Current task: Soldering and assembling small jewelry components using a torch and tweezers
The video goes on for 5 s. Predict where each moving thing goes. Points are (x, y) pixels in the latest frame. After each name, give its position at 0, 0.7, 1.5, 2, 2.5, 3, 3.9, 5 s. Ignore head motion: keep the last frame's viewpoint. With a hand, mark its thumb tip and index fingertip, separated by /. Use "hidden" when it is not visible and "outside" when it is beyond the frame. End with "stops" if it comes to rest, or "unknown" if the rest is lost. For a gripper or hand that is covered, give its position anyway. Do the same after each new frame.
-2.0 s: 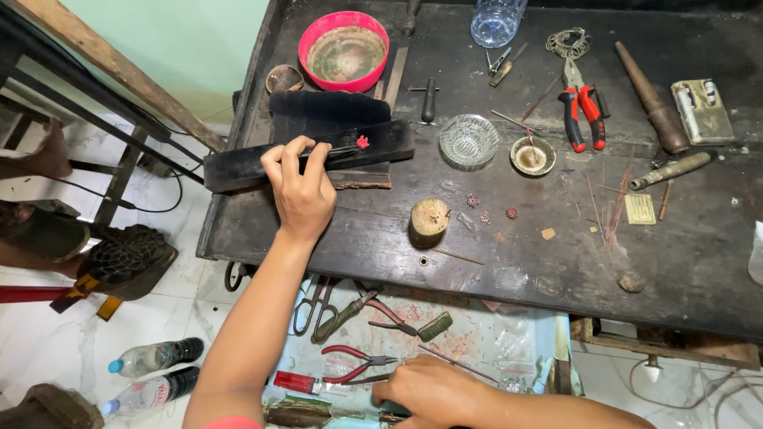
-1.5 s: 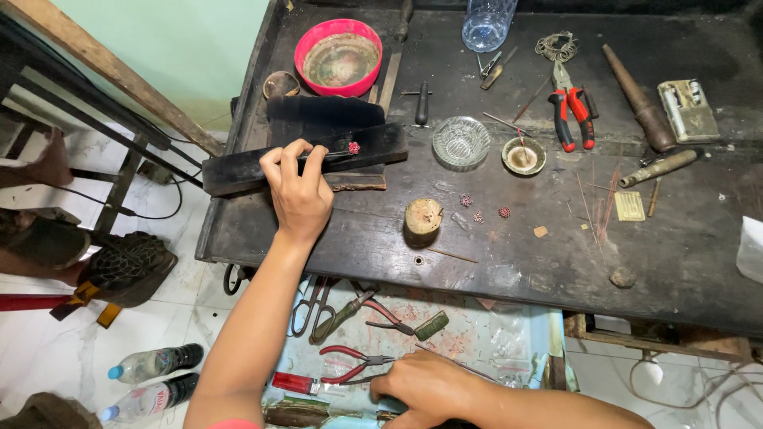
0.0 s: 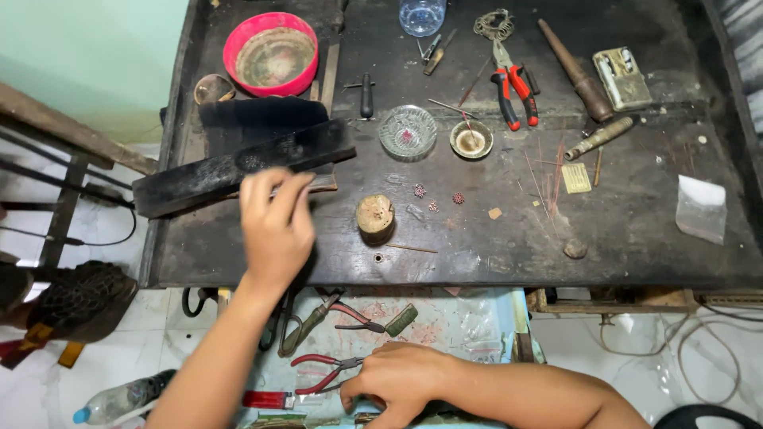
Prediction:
metal tweezers: (312, 186) (292, 218) (294, 217) (294, 216) (293, 216) (291, 215) hidden (254, 229)
flower-shaped jewelry piece: (418, 191) (418, 191) (418, 191) (418, 191) (418, 191) (421, 183) (546, 240) (414, 233)
small flux bowl with applicator: (471, 139) (471, 139) (471, 139) (471, 139) (471, 139) (471, 139) (480, 136) (339, 256)
left hand: (301, 186)/(309, 177) (281, 228)/(289, 218) (285, 226)/(291, 218) (285, 224)/(291, 215) (286, 223)/(290, 213) (287, 222)/(289, 211) (454, 165)/(488, 118) (339, 285)/(335, 239)
right hand: outside/(349, 405) (360, 386)/(368, 370) (479, 188)/(487, 168) (461, 201)/(459, 176) (438, 195)/(436, 181) (423, 194)/(432, 176) (536, 248)/(549, 229) (417, 247)/(425, 220)

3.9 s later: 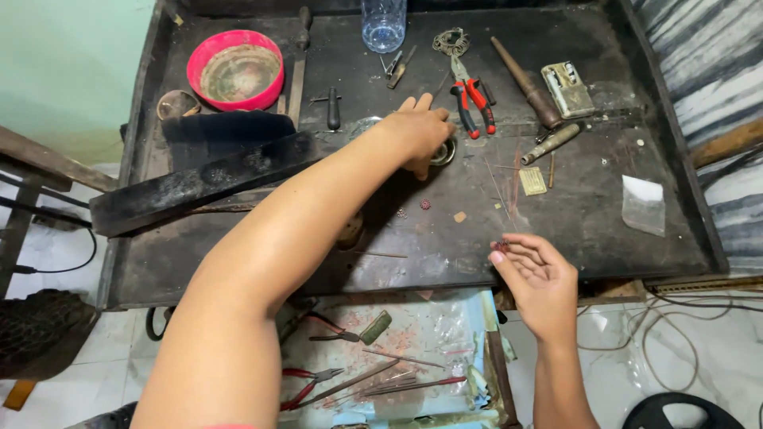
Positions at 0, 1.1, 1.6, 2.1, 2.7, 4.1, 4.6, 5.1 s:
flower-shaped jewelry piece: (501, 248) (373, 247) (373, 247) (376, 251) (354, 260) (266, 157) (259, 158) (266, 158)
small flux bowl with applicator: (440, 150) (303, 273) stops
left hand: (416, 179)/(446, 133) (304, 303)/(299, 256) (304, 279)/(280, 241) (339, 288)/(329, 275) (357, 270)/(346, 264) (272, 166)/(260, 162) (257, 197)/(245, 185) (280, 167)/(263, 162)
right hand: (494, 256)/(505, 236) (379, 260)/(385, 234) (381, 259)/(388, 234) (380, 262)/(393, 244) (369, 262)/(384, 255) (368, 263)/(377, 240) (345, 281)/(353, 256) (337, 296)/(341, 274)

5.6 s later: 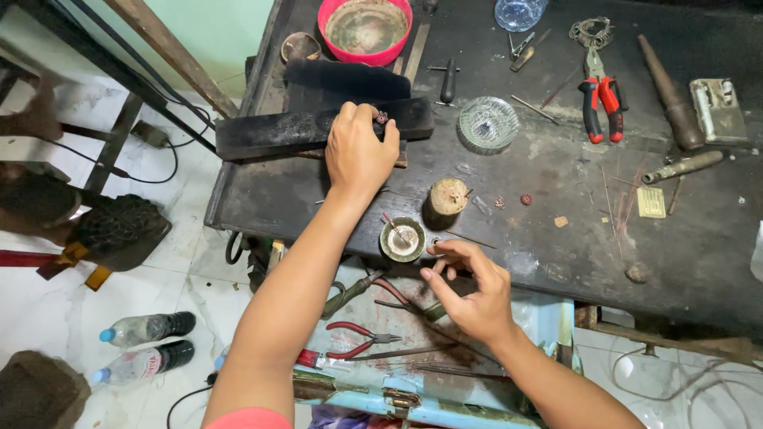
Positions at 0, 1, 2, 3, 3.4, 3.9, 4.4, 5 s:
small flux bowl with applicator: (402, 240) (402, 240) (402, 240) (403, 242) (417, 256) (551, 187) (555, 145) (555, 145)
light blue tool drawer: (411, 346) (411, 346) (411, 346) (404, 327) (407, 316) (409, 294) (411, 295) (418, 293)
metal soldering torch: hidden hidden hidden hidden hidden hidden (148, 193) (169, 153)
left hand: (390, 127)/(375, 120) (386, 124)/(373, 121) (404, 374)/(398, 341) (378, 365)/(376, 357) (383, 345)/(377, 331) (386, 315)/(366, 287) (125, 178)/(126, 180) (168, 151)/(183, 155)
right hand: (428, 268)/(438, 247) (429, 268)/(438, 246) (530, 218)/(536, 201) (405, 275)/(418, 221) (410, 283)/(422, 221) (534, 208)/(581, 155) (536, 163)/(597, 114) (479, 324)/(473, 306)

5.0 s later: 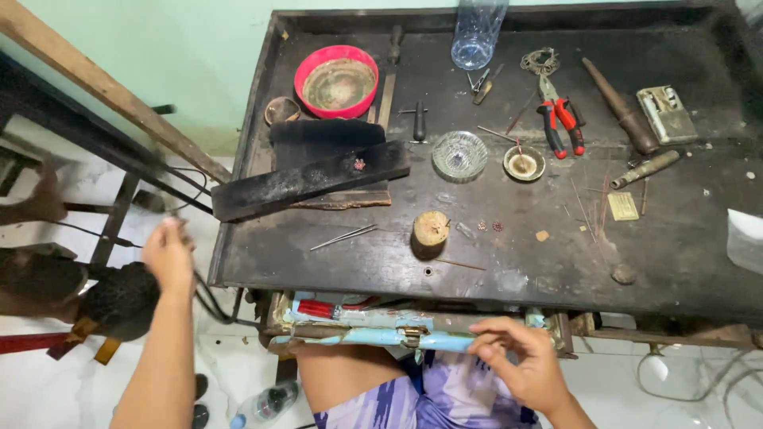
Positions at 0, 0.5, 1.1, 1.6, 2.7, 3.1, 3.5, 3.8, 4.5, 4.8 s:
light blue tool drawer: (414, 325) outside stops
metal soldering torch: (170, 220) (136, 357) (328, 287) (425, 270) (389, 290) (387, 276) (326, 264) (323, 277) (331, 259) (318, 257)
red lighter: (318, 309) (318, 309) (331, 334) (320, 325) (367, 238) (336, 330) hidden hidden hidden hidden
left hand: (169, 219)/(183, 221) (213, 391)/(225, 399) (325, 326)/(330, 324) (333, 325)/(326, 325) (357, 212)/(379, 236) (352, 313)/(330, 327) (322, 306)/(318, 284) (318, 317)/(310, 284) (324, 301)/(318, 267) (315, 298)/(305, 264)
right hand: (478, 347)/(471, 330) outside/(265, 394) (355, 336)/(341, 349) (429, 335)/(430, 288) (385, 357)/(401, 292) (376, 339)/(398, 273) (338, 368)/(346, 284) (374, 364)/(350, 324) (381, 365)/(371, 355) (379, 365)/(371, 355)

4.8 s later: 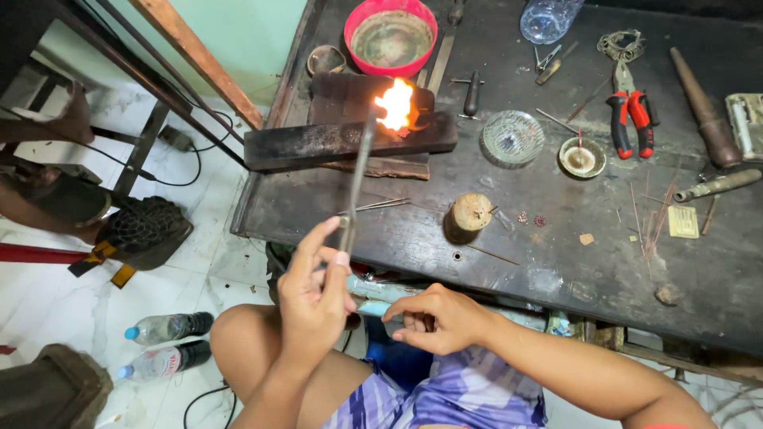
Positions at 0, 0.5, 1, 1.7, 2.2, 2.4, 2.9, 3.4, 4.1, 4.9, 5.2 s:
light blue tool drawer: (393, 298) (393, 298) (413, 303) (421, 313) stops
right hand: (393, 336)/(386, 325) (394, 339)/(386, 327) (388, 336)/(378, 329) (392, 355)/(380, 350) (394, 346)/(383, 348) (395, 345)/(384, 350) (393, 347)/(385, 350) (394, 347)/(385, 351) (395, 345)/(385, 353) (399, 346)/(382, 348) (398, 345)/(381, 347)

